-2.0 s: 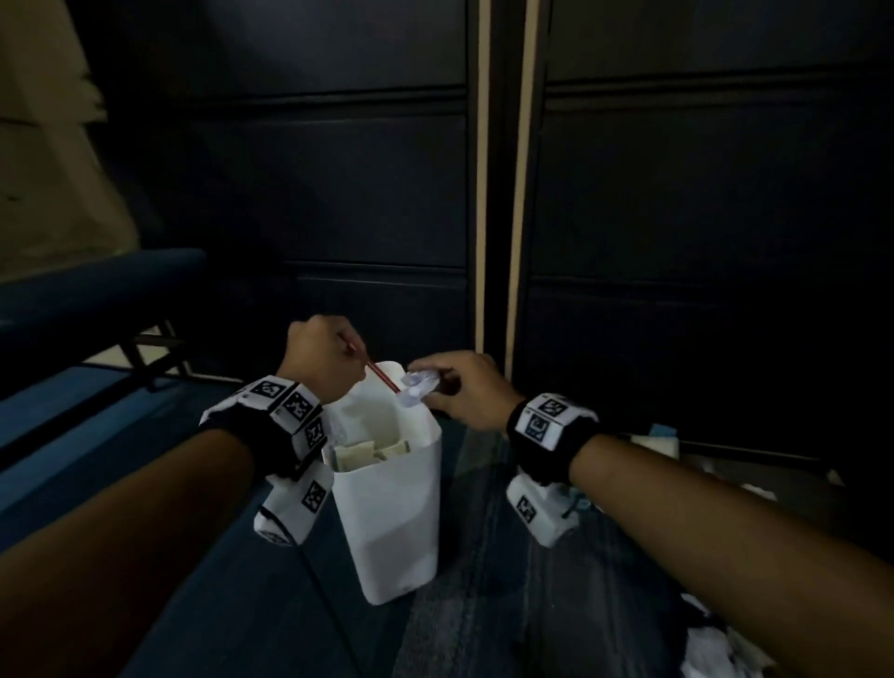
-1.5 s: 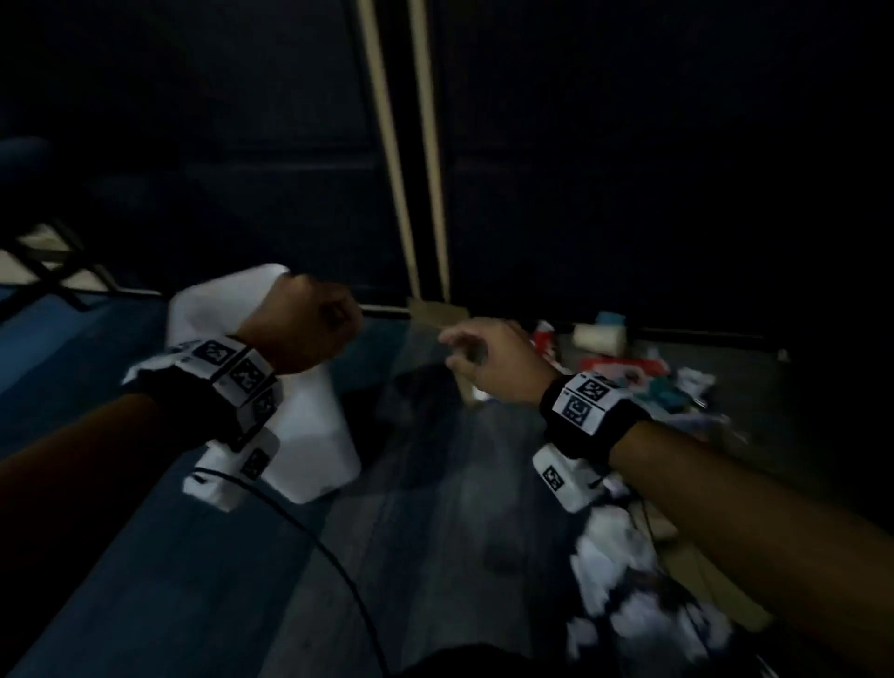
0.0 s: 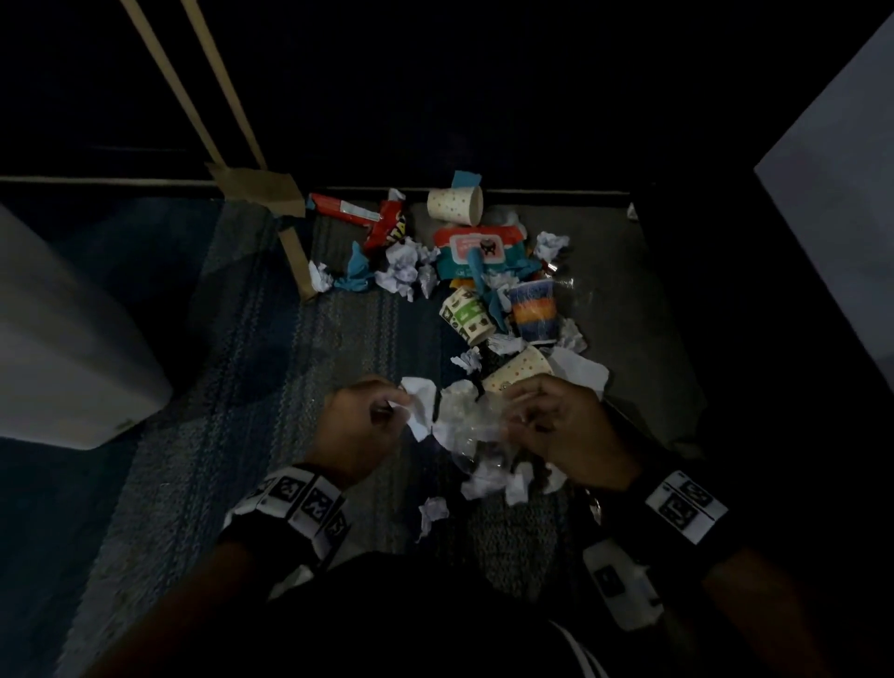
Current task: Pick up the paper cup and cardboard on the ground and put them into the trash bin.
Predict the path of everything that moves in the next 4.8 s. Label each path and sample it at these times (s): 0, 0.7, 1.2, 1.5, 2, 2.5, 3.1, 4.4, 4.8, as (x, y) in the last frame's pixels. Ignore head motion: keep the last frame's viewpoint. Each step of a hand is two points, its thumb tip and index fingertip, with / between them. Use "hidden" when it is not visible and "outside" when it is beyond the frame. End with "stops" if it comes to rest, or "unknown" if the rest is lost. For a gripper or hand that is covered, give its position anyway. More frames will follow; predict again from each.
white paper scrap: (418, 405) outside hidden hidden hidden hidden hidden hidden hidden
crushed clear plastic cup: (475, 426) (11, 155) outside hidden hidden hidden hidden hidden hidden
small crumpled white paper: (432, 514) (432, 514) (432, 514) (432, 514) (432, 514) (439, 508) (453, 496) outside hidden
brown cardboard piece: (546, 432) (546, 432) (546, 432) (546, 432) (546, 432) (546, 432) (586, 417) outside hidden
left hand: (403, 413)/(411, 407) outside outside outside (365, 401)/(377, 382) (446, 554)/(452, 497) (459, 515)/(464, 499) outside outside
right hand: (504, 430)/(506, 401) (44, 143)/(74, 78) outside outside (444, 355)/(452, 357) (567, 485)/(574, 478) (585, 455)/(584, 449) outside outside

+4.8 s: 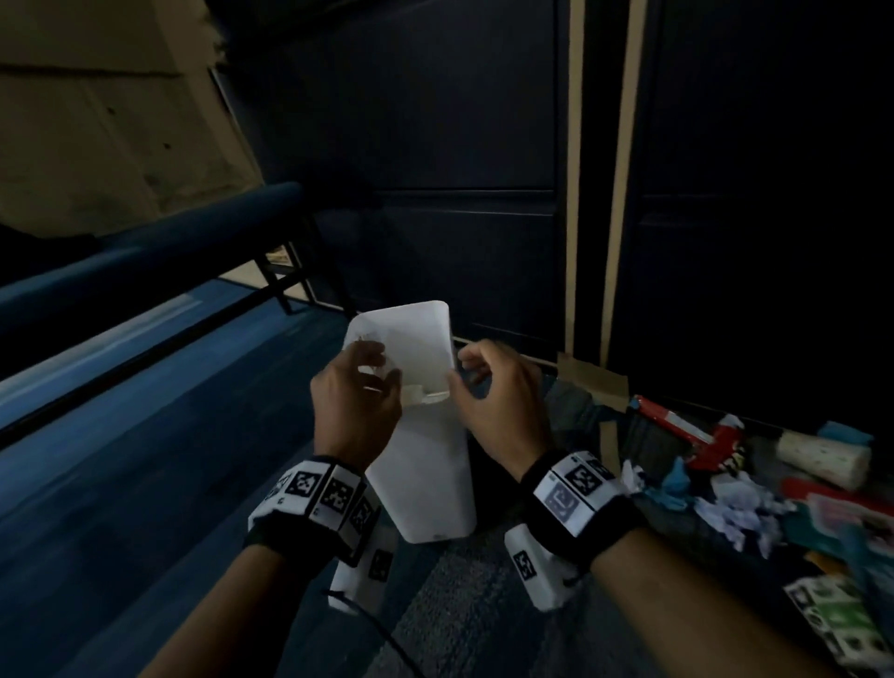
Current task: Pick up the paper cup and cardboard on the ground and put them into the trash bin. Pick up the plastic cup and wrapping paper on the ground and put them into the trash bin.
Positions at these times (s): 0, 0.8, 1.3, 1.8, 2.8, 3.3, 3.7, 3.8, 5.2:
large crumpled white tissue: outside outside outside outside (404, 364) hidden hidden hidden hidden
dotted cream paper cup: outside outside outside outside (458, 324) (430, 374) stops
left hand: (399, 372)/(386, 350) outside outside outside (384, 376)/(379, 369) (394, 394)/(402, 380) unknown
right hand: (451, 376)/(460, 366) outside outside outside/(875, 676) (443, 354)/(466, 297) (447, 384)/(454, 381) unknown

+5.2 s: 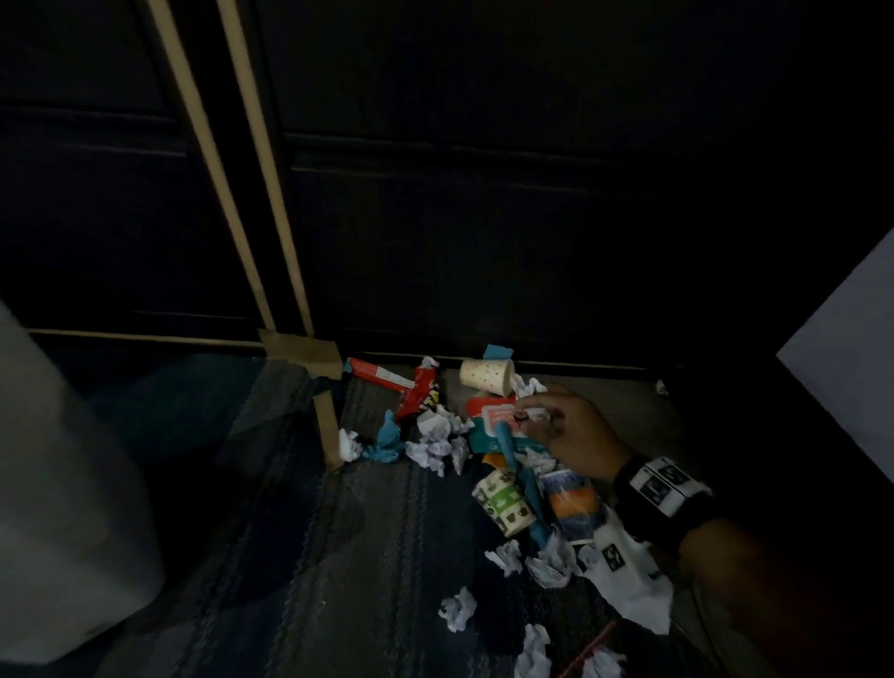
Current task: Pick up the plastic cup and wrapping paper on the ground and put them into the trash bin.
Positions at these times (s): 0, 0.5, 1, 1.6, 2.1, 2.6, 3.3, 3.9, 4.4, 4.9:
blue and orange paper cup: (571, 502) (571, 502) (571, 502) hidden hidden hidden outside stops

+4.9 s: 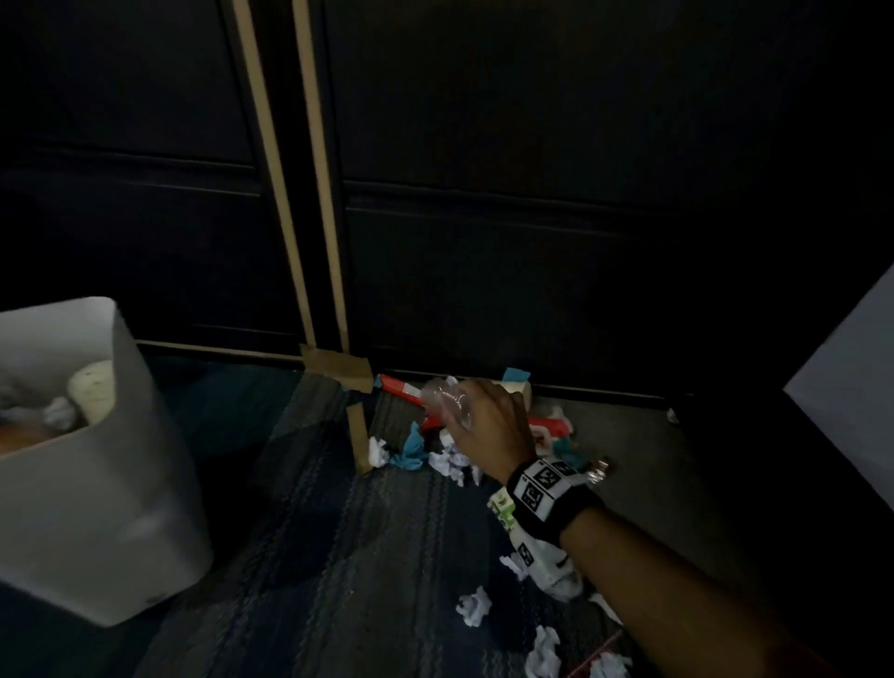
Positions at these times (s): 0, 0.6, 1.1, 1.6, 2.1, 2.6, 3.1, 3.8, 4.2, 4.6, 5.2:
small crumpled white paper: (474, 605) (474, 605) (474, 605) (474, 605) (474, 605) (473, 625) (453, 580) outside outside hidden hidden
crumpled white paper: outside outside outside outside outside outside (574, 600) (93, 341) hidden hidden hidden

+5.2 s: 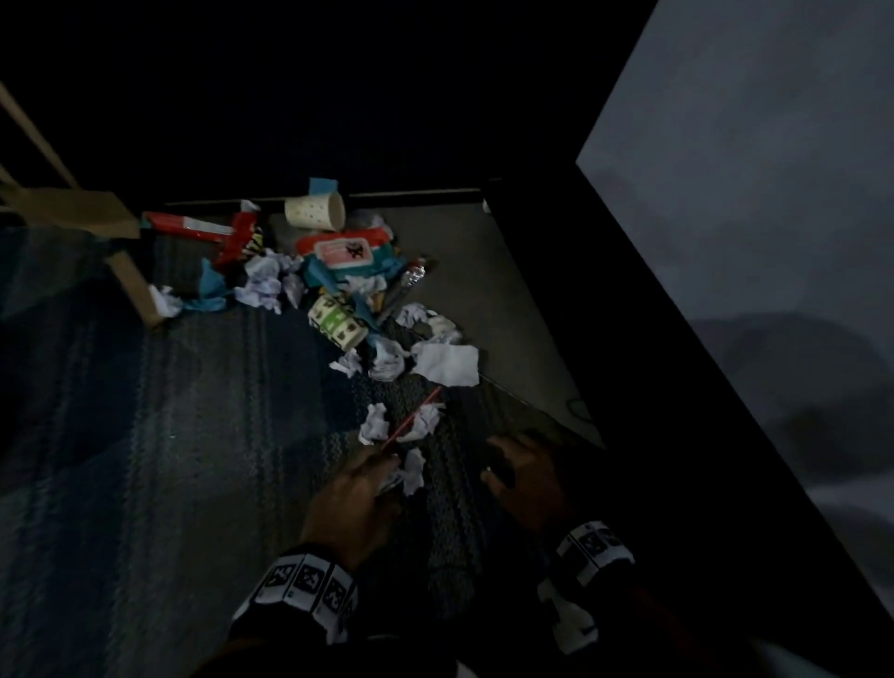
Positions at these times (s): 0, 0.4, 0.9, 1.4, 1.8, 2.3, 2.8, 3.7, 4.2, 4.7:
crumpled white paper: (391, 478) (387, 481) (297, 453) outside outside hidden hidden hidden hidden hidden
small red and silver wrapper: hidden hidden (361, 430) outside hidden hidden hidden hidden hidden hidden
crumpled white paper: (373, 424) (373, 424) (373, 424) (373, 424) (373, 424) (373, 424) (373, 424) (297, 439) (210, 383) outside
crumpled white paper: (423, 421) (423, 421) (423, 421) (423, 421) (423, 421) (423, 421) (423, 421) (411, 411) (294, 368) outside
left hand: (396, 505)/(404, 466) (390, 479)/(392, 484) (298, 468)/(285, 474) outside outside outside (358, 459)/(361, 441) (293, 446)/(323, 458) (211, 416)/(233, 404) outside
right hand: (483, 473)/(489, 443) (483, 475)/(480, 469) (366, 424)/(359, 413) outside outside outside (412, 442)/(408, 435) (418, 432)/(406, 392) (289, 381)/(278, 371) outside

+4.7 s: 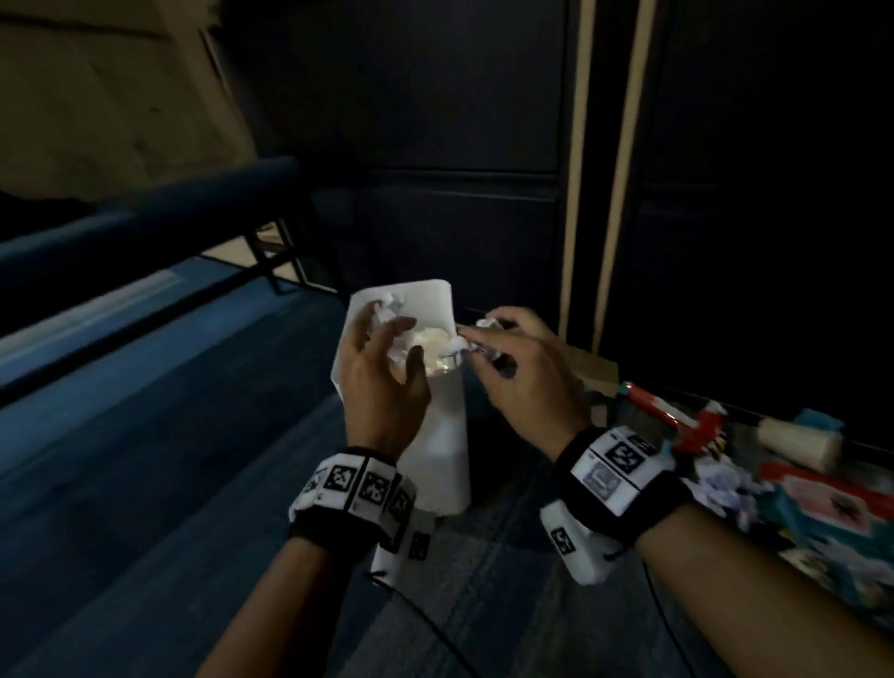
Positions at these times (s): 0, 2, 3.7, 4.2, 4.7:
left hand: (416, 353)/(413, 326) outside (483, 345)/(495, 328) (791, 661)/(823, 664) outside
right hand: (474, 356)/(467, 334) outside (520, 398)/(525, 360) outside outside

